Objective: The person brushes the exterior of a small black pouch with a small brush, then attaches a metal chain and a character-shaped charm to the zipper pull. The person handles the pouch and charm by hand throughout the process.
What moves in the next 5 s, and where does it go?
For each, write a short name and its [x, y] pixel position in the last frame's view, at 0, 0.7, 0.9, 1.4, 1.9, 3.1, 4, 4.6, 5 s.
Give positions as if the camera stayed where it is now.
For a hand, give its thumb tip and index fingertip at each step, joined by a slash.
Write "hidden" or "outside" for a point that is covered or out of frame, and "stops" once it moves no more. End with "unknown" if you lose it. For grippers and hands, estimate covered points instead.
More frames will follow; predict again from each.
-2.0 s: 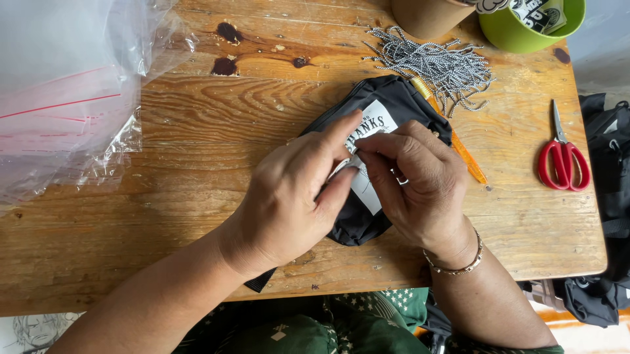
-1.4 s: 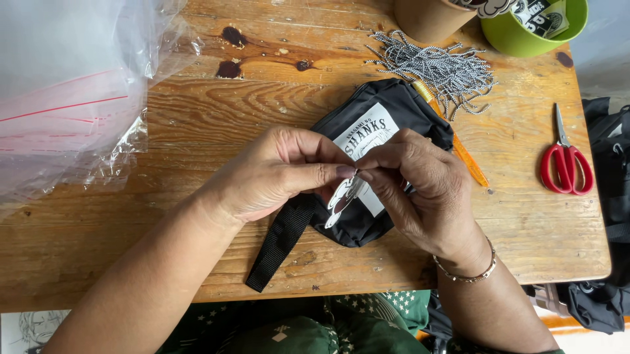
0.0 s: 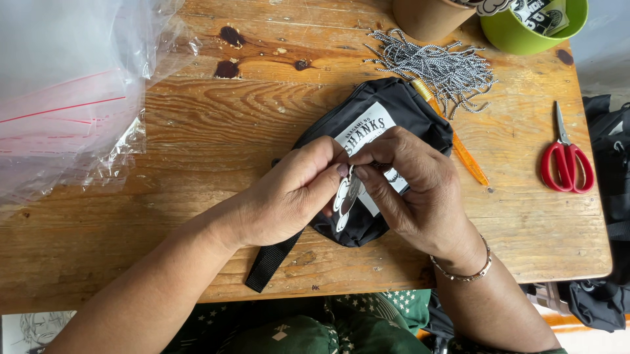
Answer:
black zip pouch with white portrait patch: [372, 157] [372, 157] [372, 157] [372, 157] [372, 157] [372, 157] [372, 157] [371, 166] [385, 175]
skull-and-crossbones character charm tag: [345, 197] [354, 183] [353, 180] [355, 183] [351, 181] [354, 160] [377, 162] hidden hidden
black-and-white chain cord: [352, 169] [357, 159] [356, 154] [356, 154] [352, 149] [396, 165] [365, 153] stops
left hand: [346, 168]/[339, 184] [350, 156]/[361, 164] [349, 154]/[359, 151] [345, 155]/[356, 152] [344, 146]/[350, 151] [318, 120]/[318, 133] [360, 145]/[359, 146] [343, 188]/[302, 160] [341, 171]/[335, 159]
right hand: [359, 168]/[357, 165] [363, 158]/[359, 153] [356, 160]/[360, 153] [358, 160]/[364, 161] [358, 163]/[355, 150] [453, 189]/[424, 173] [362, 164]/[366, 160] [423, 122]/[432, 119] [355, 154]/[357, 153]

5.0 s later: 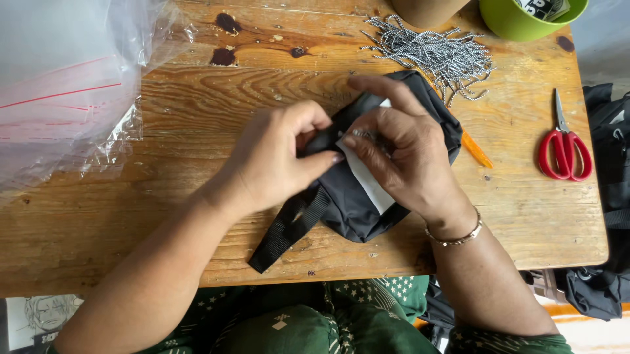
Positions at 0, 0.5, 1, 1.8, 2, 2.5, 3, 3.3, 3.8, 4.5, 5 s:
black zip pouch with white portrait patch: [379, 159] [378, 168] [378, 167] [389, 179] [383, 186] [394, 204] [389, 203] [390, 201] [386, 184] [380, 173] [372, 130]
skull-and-crossbones character charm tag: hidden hidden hidden hidden hidden [419, 203] [424, 204] [424, 205] [421, 196] [433, 152] [438, 129]
black-and-white chain cord: [362, 134] [417, 147] [392, 158] [403, 159] [398, 167] [425, 164] [435, 168] [436, 168] [434, 161] [391, 159] [472, 91]
left hand: [336, 157]/[329, 144] [337, 239]/[335, 190] [314, 215]/[301, 190] [335, 212]/[340, 206] [315, 239]/[320, 228] [340, 247]/[346, 234] [325, 214]/[345, 209] [318, 220]/[351, 203] [343, 218]/[331, 206] [322, 205]/[315, 175] [307, 176]/[292, 172]
right hand: [348, 138]/[351, 138] [393, 158]/[402, 162] [374, 162]/[379, 169] [383, 169]/[392, 174] [384, 178]/[384, 183] [407, 179]/[413, 181] [419, 181]/[423, 180] [418, 183]/[423, 182] [412, 173]/[421, 176] [367, 162]/[373, 167] [461, 93]/[460, 65]

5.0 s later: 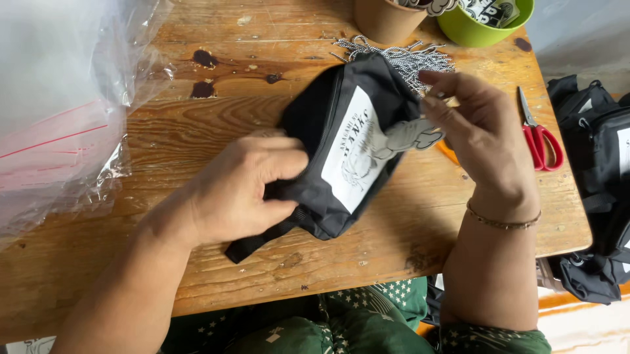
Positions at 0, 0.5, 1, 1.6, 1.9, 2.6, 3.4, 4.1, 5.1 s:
black zip pouch with white portrait patch: [345, 146] [332, 164] [315, 185] [317, 199] [318, 193] [375, 130] [379, 133] [371, 132] [347, 120]
skull-and-crossbones character charm tag: [408, 138] [406, 149] [404, 168] [398, 177] [390, 181] hidden hidden hidden hidden
black-and-white chain cord: [433, 100] [419, 118] [431, 142] [429, 154] [429, 163] [439, 168] [451, 175] [437, 180] [411, 171]
left hand: [288, 194]/[271, 193] [305, 252]/[322, 235] [318, 136]/[345, 146] [340, 138]/[351, 152] [352, 161]/[359, 167] [387, 157]/[399, 161] [392, 189]/[411, 159] [388, 166]/[400, 136] [377, 159]/[365, 167]
right hand: [423, 103]/[420, 77] [393, 126]/[402, 130] [403, 151]/[408, 148] [395, 161]/[400, 159] [390, 164]/[392, 166] [417, 153]/[415, 146] [427, 141]/[427, 147] [418, 150]/[412, 140] [400, 149]/[391, 145]

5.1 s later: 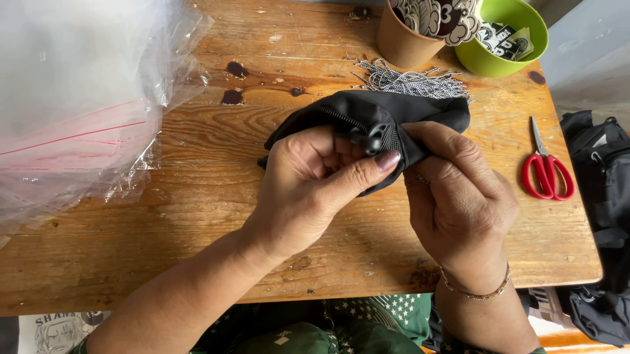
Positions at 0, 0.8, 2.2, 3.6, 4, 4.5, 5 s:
black zip pouch with white portrait patch: [366, 128] [351, 119] [343, 115] [356, 116] [346, 114] stops
skull-and-crossbones character charm tag: hidden hidden [397, 179] [373, 205] [373, 202] [372, 197] [369, 201]
black-and-white chain cord: [421, 179] hidden [435, 175] [410, 187] stops
left hand: [392, 164]/[380, 170] [351, 154]/[345, 147] [345, 153]/[338, 138] [357, 164]/[360, 158] [357, 165]/[364, 153] [358, 154]/[356, 160] [357, 157]/[355, 159]
right hand: [413, 158]/[404, 154] [385, 162]/[377, 159] [405, 154]/[411, 158] [378, 163]/[382, 161] [380, 162]/[376, 156] [370, 161]/[372, 153] [364, 163]/[368, 159]

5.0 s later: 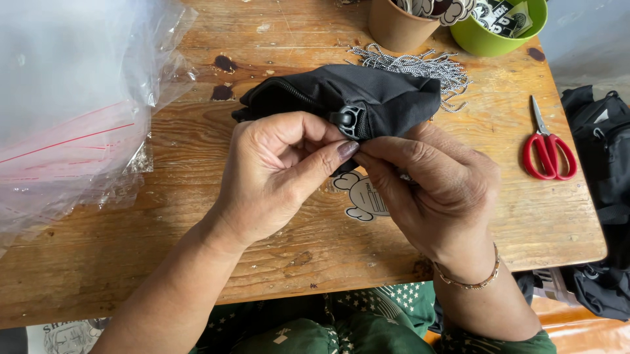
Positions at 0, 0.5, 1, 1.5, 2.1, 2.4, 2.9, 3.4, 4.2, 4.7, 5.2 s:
black zip pouch with white portrait patch: [340, 103] [337, 106] [329, 104] [306, 98] [349, 162] [345, 183] [286, 202] [300, 207] stops
skull-and-crossbones character charm tag: [366, 195] [366, 194] [370, 201] [374, 209] [352, 227] [340, 218] [359, 153] [366, 147] [363, 151] stops
black-and-white chain cord: [404, 177] [406, 175] [368, 157] [375, 184] [377, 145] [378, 104] [383, 88] [371, 105] [364, 109] [372, 96] [368, 109]
left hand: [352, 149]/[350, 152] [348, 141]/[344, 158] [342, 159]/[334, 166] [350, 171]/[345, 177] [377, 162]/[379, 169] [386, 137]/[342, 159] [369, 103]/[352, 120] [372, 118]/[368, 118] [372, 113]/[364, 129] [370, 111]/[362, 123] [369, 115]/[368, 122]
right hand: [360, 155]/[363, 151] [360, 156]/[367, 151] [366, 167]/[369, 157] [363, 183]/[354, 153] [390, 128]/[392, 136] [391, 87]/[372, 87] [381, 81]/[386, 91] [369, 96]/[370, 95] [368, 108]/[364, 108] [399, 78]/[396, 80] [379, 108]/[368, 107]

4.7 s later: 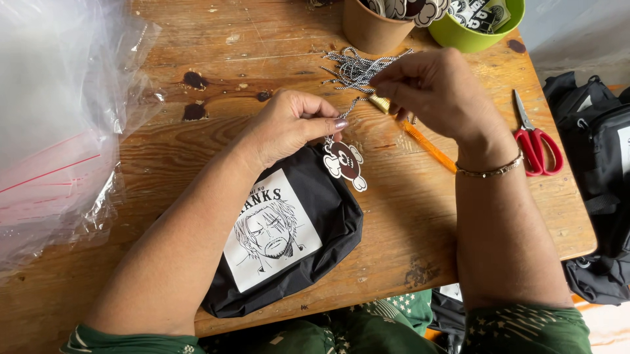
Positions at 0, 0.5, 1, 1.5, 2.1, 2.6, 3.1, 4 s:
skull-and-crossbones character charm tag: [344, 161] [344, 165] [342, 149] [340, 148] [344, 153] [347, 148] [340, 155] [338, 158]
black-and-white chain cord: [349, 107] [346, 122] [342, 112] [333, 121] [334, 121] [333, 131] hidden hidden
left hand: [348, 123]/[341, 136] [348, 127]/[347, 134] [340, 127]/[330, 129] [342, 125]/[339, 120] [335, 128]/[335, 117] [335, 132]/[336, 124] [330, 149]/[324, 141] [331, 159]/[322, 145]
right hand: [375, 87]/[373, 89] [357, 120]/[346, 120] [350, 105]/[361, 104] [344, 135]/[348, 139] [346, 127]/[343, 123] [336, 130]/[345, 126] [323, 137]/[330, 137] [321, 141]/[328, 143]

